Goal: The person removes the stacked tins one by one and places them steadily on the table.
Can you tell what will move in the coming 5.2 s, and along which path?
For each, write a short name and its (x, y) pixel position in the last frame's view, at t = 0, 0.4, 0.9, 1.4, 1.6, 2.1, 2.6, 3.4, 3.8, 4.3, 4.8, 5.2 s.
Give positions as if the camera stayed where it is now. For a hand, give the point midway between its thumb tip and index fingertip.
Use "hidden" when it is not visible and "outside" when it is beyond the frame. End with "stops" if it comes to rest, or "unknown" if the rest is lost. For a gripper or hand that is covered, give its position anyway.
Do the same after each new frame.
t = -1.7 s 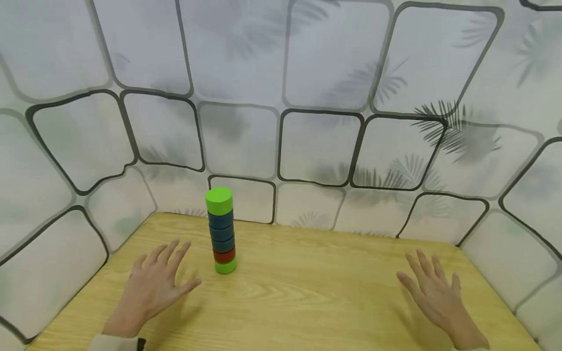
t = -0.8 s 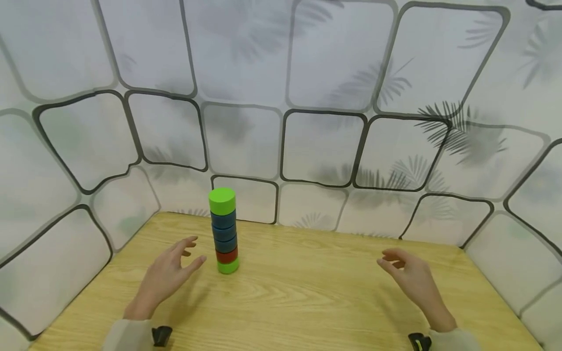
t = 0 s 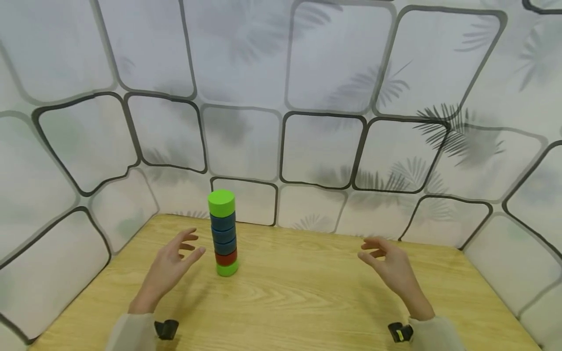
left hand: (201, 236) (204, 231) (209, 225) (212, 220) (214, 220) (218, 220) (222, 220) stops
right hand: (360, 246) (351, 241) (346, 237) (341, 235) (338, 234) (323, 232) (310, 231) (288, 217) (277, 214) (262, 211) (256, 210) (248, 209)

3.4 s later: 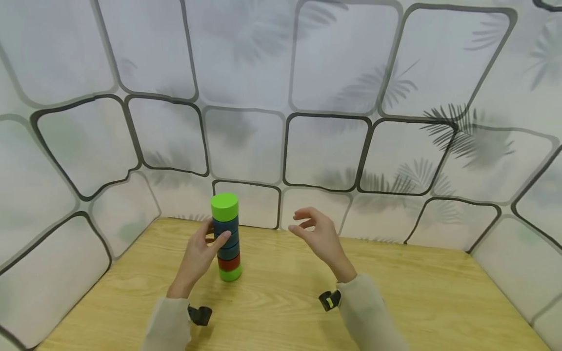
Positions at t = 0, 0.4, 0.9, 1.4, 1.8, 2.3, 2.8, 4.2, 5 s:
lime green round tin: (225, 207) (225, 207) (225, 207) (225, 207) (225, 207) (225, 207) (225, 207) (231, 206) (250, 207)
right hand: (292, 221) (280, 217) (265, 215) (259, 214) (251, 212) (242, 208) (235, 206) (229, 202) (247, 205)

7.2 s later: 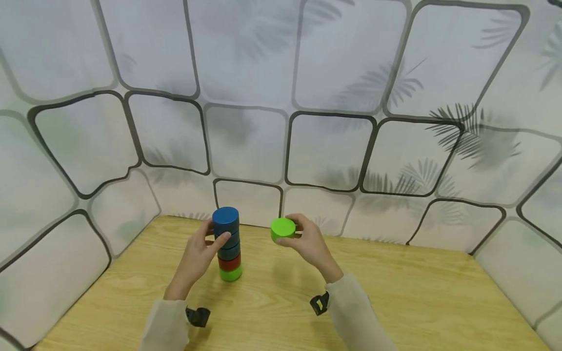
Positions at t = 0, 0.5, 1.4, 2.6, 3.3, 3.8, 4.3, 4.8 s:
lime green round tin: (283, 230) (290, 236) (295, 248) (295, 261) (294, 266) stops
right hand: (281, 229) (287, 237) (292, 248) (293, 260) (293, 265) (291, 254) (283, 239) (276, 231)

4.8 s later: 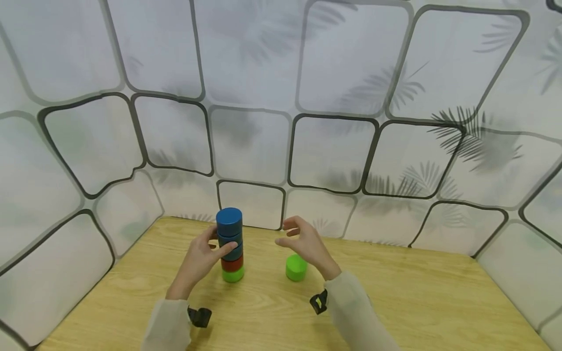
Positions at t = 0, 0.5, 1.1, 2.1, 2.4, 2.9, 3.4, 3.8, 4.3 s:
blue round tin: (229, 219) (229, 219) (229, 219) (230, 219) (231, 219) (238, 217) (249, 221) (256, 222) (266, 225)
right hand: (279, 232) (260, 225) (242, 224) (229, 223) (229, 223) (237, 221) (247, 224) (254, 226) (264, 229)

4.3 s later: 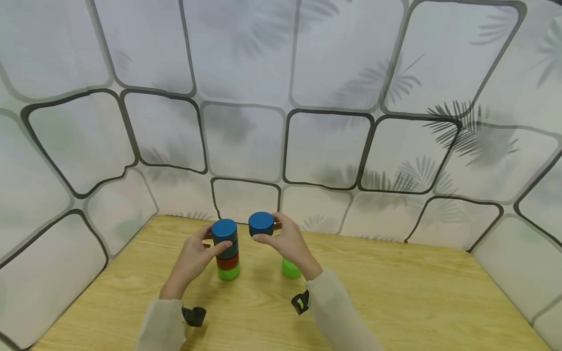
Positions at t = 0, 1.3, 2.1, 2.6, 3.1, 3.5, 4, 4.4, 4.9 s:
blue round tin: (261, 223) (287, 234) (303, 237) (308, 240) (312, 246) (313, 252) (315, 259) (312, 263) (308, 264)
right hand: (259, 227) (284, 237) (301, 239) (306, 242) (310, 248) (312, 253) (314, 263) (312, 266) (309, 268)

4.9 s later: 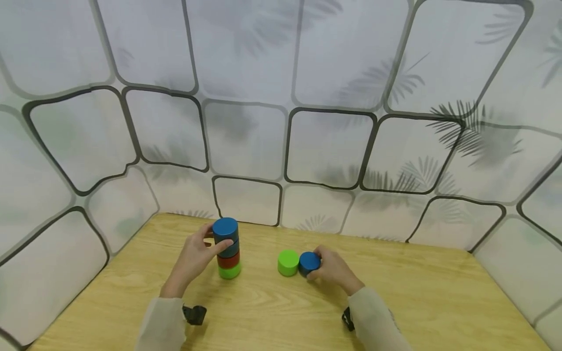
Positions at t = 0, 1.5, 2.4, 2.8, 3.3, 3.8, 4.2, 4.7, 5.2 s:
left hand: (227, 230) (228, 239) stops
right hand: (310, 267) (307, 241) (295, 235) (285, 233) (270, 232) (264, 233) (254, 231) (247, 233) (241, 233)

